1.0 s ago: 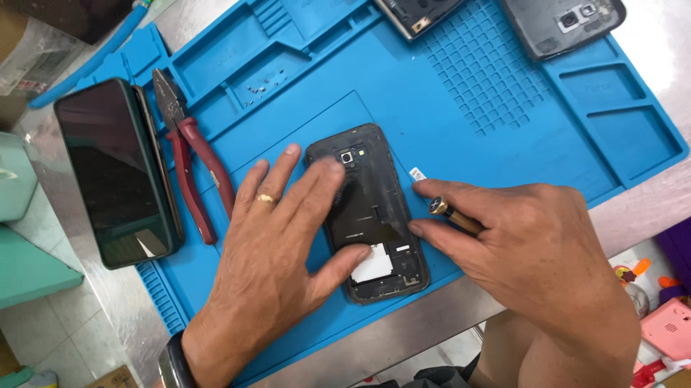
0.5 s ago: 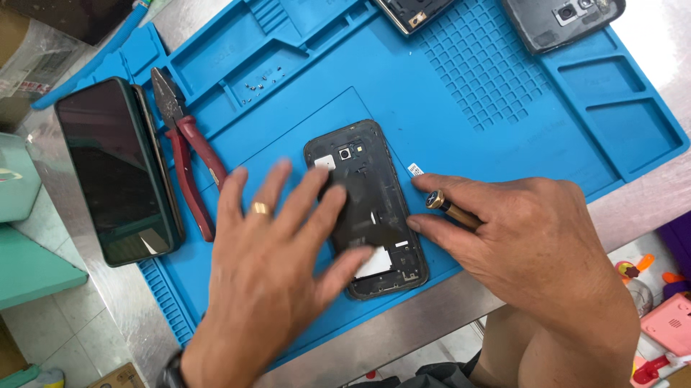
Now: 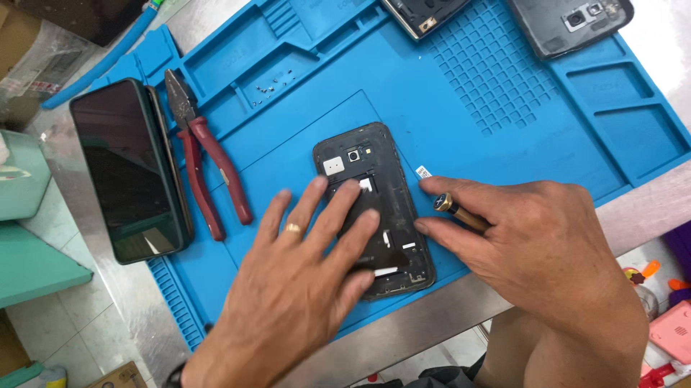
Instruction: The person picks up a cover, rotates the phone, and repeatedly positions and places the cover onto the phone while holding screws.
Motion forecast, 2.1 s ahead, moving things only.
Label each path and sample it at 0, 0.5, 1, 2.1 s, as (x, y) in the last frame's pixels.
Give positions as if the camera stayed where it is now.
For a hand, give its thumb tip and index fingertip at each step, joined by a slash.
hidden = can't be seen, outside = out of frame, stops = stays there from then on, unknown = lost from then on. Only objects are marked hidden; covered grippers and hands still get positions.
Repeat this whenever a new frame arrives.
thin black inner phone cover: (367, 231) (358, 223) (353, 204) (341, 184)
left hand: (372, 279)/(376, 217) (379, 237)/(305, 154) (352, 202)/(313, 146) (362, 202)/(323, 130)

